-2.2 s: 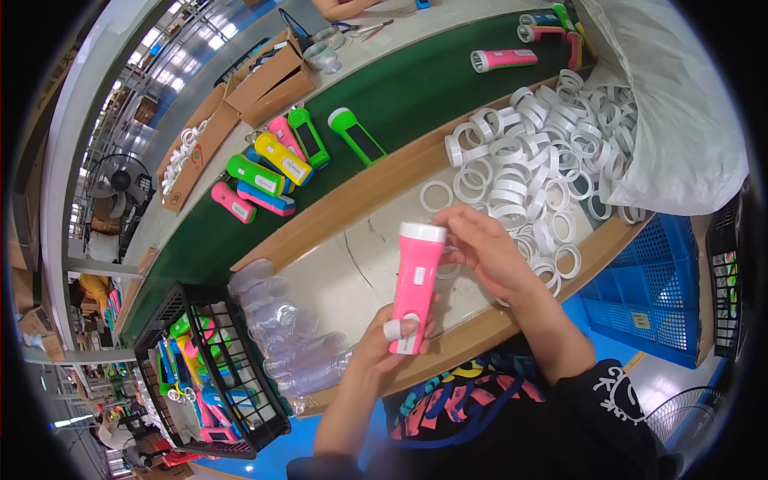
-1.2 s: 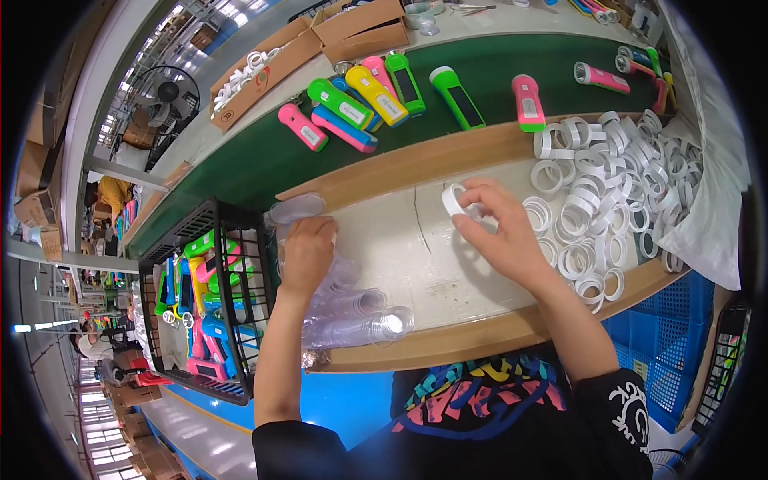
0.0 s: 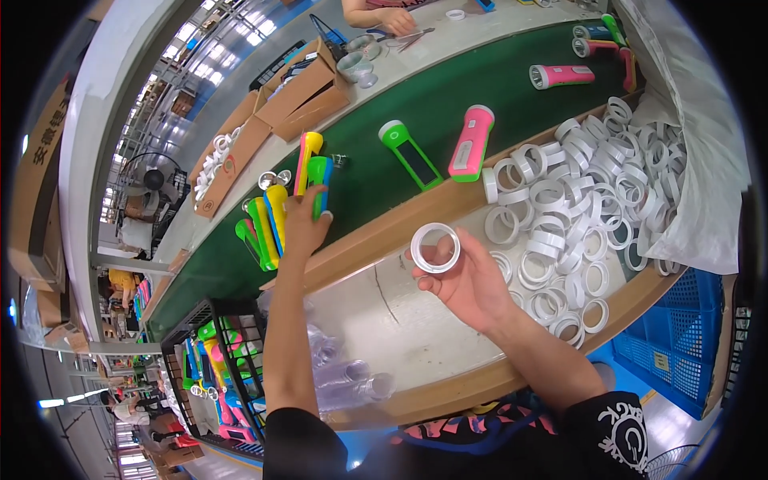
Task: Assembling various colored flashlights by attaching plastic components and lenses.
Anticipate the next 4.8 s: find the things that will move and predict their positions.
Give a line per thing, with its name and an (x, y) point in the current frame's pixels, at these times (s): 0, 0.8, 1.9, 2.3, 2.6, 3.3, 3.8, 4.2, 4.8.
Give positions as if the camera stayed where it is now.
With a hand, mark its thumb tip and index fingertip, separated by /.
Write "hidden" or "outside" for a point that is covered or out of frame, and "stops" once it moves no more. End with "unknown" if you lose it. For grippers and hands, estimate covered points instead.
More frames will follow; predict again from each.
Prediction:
green and blue flashlight: (319, 186) (364, 313) (400, 363) (401, 392) (394, 378) (433, 353) (440, 363) (456, 439) (452, 387)
pink and yellow flashlight: (307, 161) (311, 225) stops
yellow flashlight with blue underside: (277, 216) (273, 277) stops
green and yellow flashlight: (263, 230) (243, 308) stops
pink and green flashlight without rim: (250, 242) (244, 322) stops
white plastic ring: (434, 248) (432, 255) (446, 331) (439, 336) (434, 340) (443, 329) (449, 321) (476, 384) hidden
left hand: (325, 215)/(323, 188) (351, 345)/(363, 301) (385, 370)/(388, 352) (391, 404)/(404, 380) (394, 392)/(396, 354) (428, 368)/(426, 336) (461, 384)/(441, 344) (457, 461)/(489, 416) (443, 389)/(433, 353)
right hand: (462, 228)/(446, 250) (447, 231)/(417, 240) (426, 303)/(398, 293) (430, 355)/(411, 353) (435, 339)/(409, 320) (446, 283)/(432, 300) (452, 314)/(444, 296) (503, 396)/(465, 359) (461, 350)/(444, 329)

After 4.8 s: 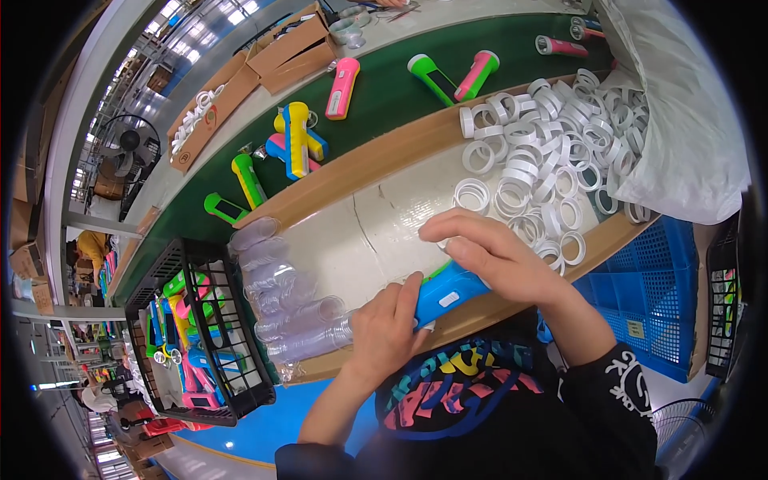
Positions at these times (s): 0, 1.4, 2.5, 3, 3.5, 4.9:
green and blue flashlight: (446, 292) (400, 320) (437, 301) (445, 283) (452, 283) (457, 285)
white plastic ring: hidden hidden (440, 235) (452, 236) (471, 241) (476, 244)
left hand: (428, 322)/(418, 274) (386, 355)/(392, 299) (429, 330)/(454, 304) (472, 332)/(455, 294) (461, 327)/(450, 293) (465, 316)/(448, 285)
right hand: (455, 243)/(433, 232) (418, 292)/(393, 284) (465, 226)/(426, 223) (455, 238)/(449, 222) (467, 246)/(469, 231) (470, 238)/(471, 233)

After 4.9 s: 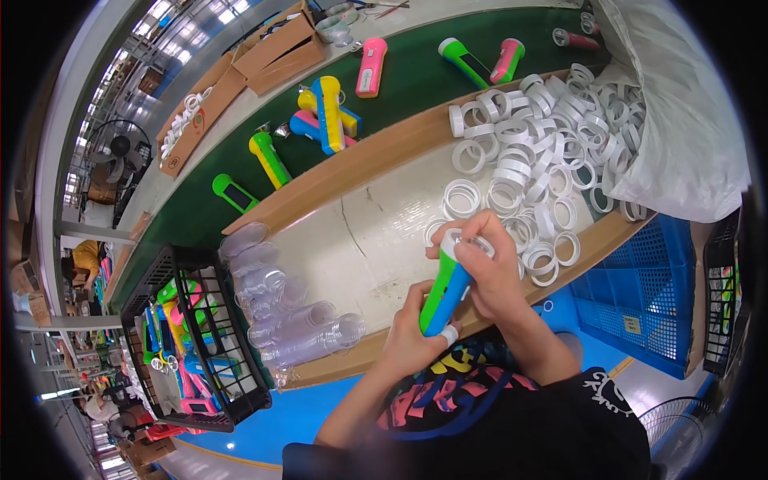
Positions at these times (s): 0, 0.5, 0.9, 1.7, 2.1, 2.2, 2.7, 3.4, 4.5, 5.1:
green and blue flashlight: (448, 288) (429, 268) (430, 55) stops
pink and yellow flashlight: (371, 67) (371, 67) (371, 67) (371, 67) (371, 67) (390, 52) (317, 95) (346, 230) (409, 259) (426, 256)
white plastic ring: (467, 246) (442, 208) (444, 33) stops
white plastic ring: hidden hidden (467, 197) (416, 234) (427, 206) (432, 200) (430, 192) (416, 189) (449, 234) (459, 223)
clear plastic lens: hidden hidden hidden (355, 264) (431, 184) (439, 175) (442, 166) (426, 180) hidden hidden
left hand: (456, 320)/(439, 288) (391, 256)/(438, 278) (378, 154)/(375, 136) (352, 251)/(351, 250) (383, 88)/(385, 77) (385, 63)/(386, 52) (315, 125)/(323, 105) (318, 286)/(331, 255) (364, 303)/(398, 275) (402, 302)/(416, 261)
right hand: (459, 242)/(460, 237) (465, 214)/(453, 210) (449, 239)/(460, 218) (408, 258)/(393, 206) (425, 216)/(424, 153) (431, 206)/(432, 145) (437, 196)/(440, 132) (422, 217)/(428, 142) (436, 197)/(408, 213) (458, 194)/(429, 218)

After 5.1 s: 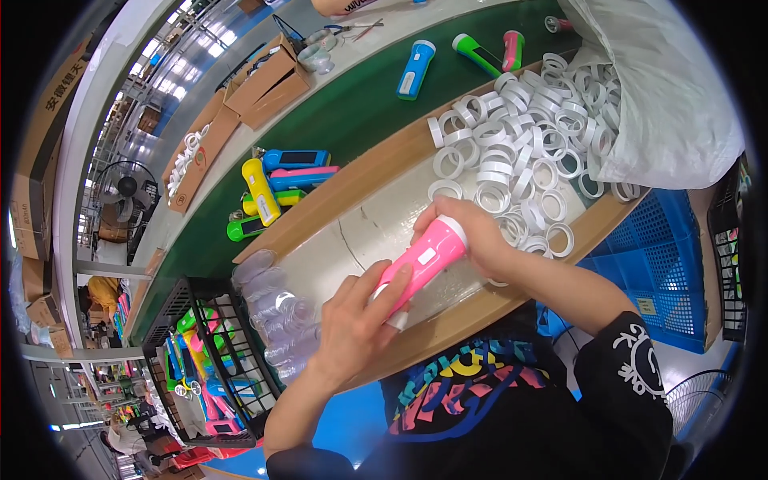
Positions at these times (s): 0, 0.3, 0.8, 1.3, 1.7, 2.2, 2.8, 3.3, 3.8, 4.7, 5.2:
pink and yellow flashlight: (420, 264) (400, 280) (428, 297) (430, 278) (369, 182) (355, 131) stops
blue and yellow flashlight: (295, 158) (295, 158) (295, 158) (295, 158) (295, 158) (295, 158) (295, 158) (305, 140) (317, 124) (323, 203) (345, 284)
white plastic ring: (454, 229) (421, 228) (436, 247) (448, 233) (370, 129) (358, 102) stops
white plastic ring: hidden hidden hidden hidden hidden (412, 238) (376, 246) (383, 226) (384, 207) (411, 212) (384, 215)
clear plastic lens: hidden hidden hidden hidden hidden (360, 337) (347, 298) (383, 226) (384, 207) (384, 212) (384, 215)
left hand: (400, 309)/(406, 269) (367, 297)/(399, 281) (445, 342)/(432, 307) (439, 313)/(418, 279) (371, 205)/(364, 188) (360, 340)/(355, 325) (338, 294)/(333, 293) (330, 142)/(323, 141) (345, 142)/(350, 120) (309, 289)/(294, 197) (312, 342)/(344, 319)
right hand: (438, 202)/(416, 228) (438, 197)/(406, 206) (427, 245)/(417, 230) (432, 233)/(434, 223) (449, 217)/(455, 199) (405, 239)/(428, 225) (391, 272)/(394, 249) (391, 253)/(371, 206) (390, 233)/(376, 185) (388, 226)/(388, 163) (393, 243)/(375, 198)

